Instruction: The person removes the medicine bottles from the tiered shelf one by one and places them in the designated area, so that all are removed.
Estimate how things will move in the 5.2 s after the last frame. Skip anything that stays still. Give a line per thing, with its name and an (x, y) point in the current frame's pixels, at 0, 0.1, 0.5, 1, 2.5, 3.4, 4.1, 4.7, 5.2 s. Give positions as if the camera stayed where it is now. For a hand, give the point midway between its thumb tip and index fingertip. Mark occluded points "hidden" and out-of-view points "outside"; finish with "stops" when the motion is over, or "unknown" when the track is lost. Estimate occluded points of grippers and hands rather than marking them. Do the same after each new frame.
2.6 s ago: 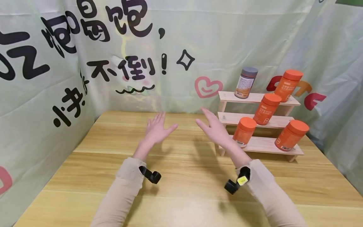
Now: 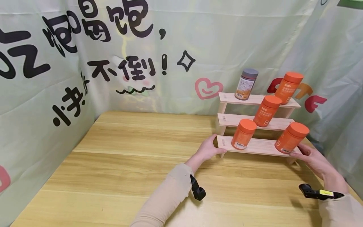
wooden three-tier shelf: (256, 125) (256, 126) (256, 126) (252, 126) (220, 126) (202, 127) (195, 128) stops
orange medicine bottle: (288, 88) (288, 88) (289, 88) (284, 88) (248, 89) (228, 89) (221, 89) stops
gray-capped medicine bottle: (246, 84) (246, 85) (246, 85) (241, 84) (207, 85) (188, 85) (181, 85) stops
orange medicine bottle: (267, 111) (267, 111) (267, 111) (262, 111) (226, 112) (206, 112) (198, 113) stops
left hand: (225, 142) (225, 142) (226, 142) (220, 141) (187, 143) (166, 145) (159, 146) stops

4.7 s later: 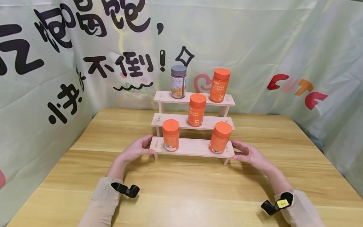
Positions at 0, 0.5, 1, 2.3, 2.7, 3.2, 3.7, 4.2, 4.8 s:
orange medicine bottle: (220, 85) (219, 85) (219, 85) (220, 86) (227, 85) (245, 89) (255, 101) (251, 115) (250, 124)
right hand: (236, 149) (250, 127) (251, 98) (223, 79) (231, 78) (249, 82) (260, 96) (256, 111) (255, 120)

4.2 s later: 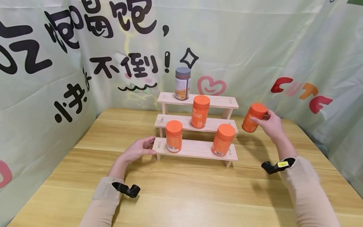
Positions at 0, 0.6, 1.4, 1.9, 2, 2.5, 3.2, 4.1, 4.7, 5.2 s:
orange medicine bottle: (254, 118) (253, 126) (252, 128) stops
right hand: (260, 114) (258, 122) (258, 126) (264, 126) (266, 125) (271, 108) (240, 78) (193, 72) (185, 76) (185, 75)

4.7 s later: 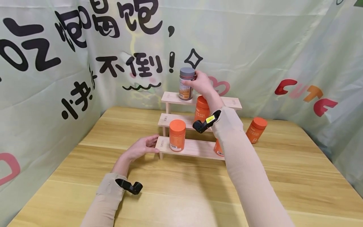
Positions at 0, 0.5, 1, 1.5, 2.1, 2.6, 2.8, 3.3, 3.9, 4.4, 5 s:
gray-capped medicine bottle: (187, 84) (186, 83) (198, 75) (226, 79) (260, 90) (280, 101) (287, 106) (288, 128) (281, 134) stops
right hand: (190, 77) (189, 75) (202, 68) (231, 72) (266, 84) (287, 96) (293, 101) (295, 124) (287, 132) (285, 132) (301, 128)

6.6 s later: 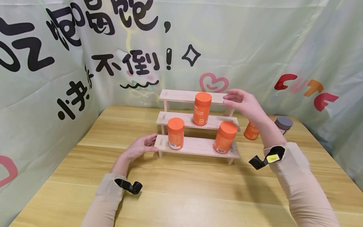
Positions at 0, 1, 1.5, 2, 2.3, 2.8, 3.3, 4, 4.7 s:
orange medicine bottle: (202, 109) (201, 109) (200, 110) (207, 105) (214, 103) (235, 99) (261, 103) (284, 121) (280, 135)
right hand: (228, 96) (205, 101) (204, 101) (211, 96) (219, 94) (241, 90) (270, 94) (294, 114) (289, 130)

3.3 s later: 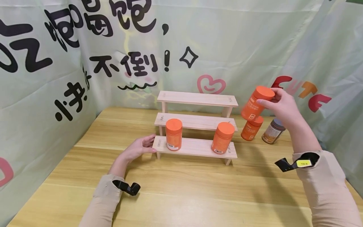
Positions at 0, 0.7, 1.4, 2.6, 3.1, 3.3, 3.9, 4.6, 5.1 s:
orange medicine bottle: (257, 103) (279, 121) (275, 135) (270, 142) stops
right hand: (266, 95) (290, 114) (284, 130) (280, 137) (280, 138) (281, 137) (288, 123) (256, 109) (225, 105)

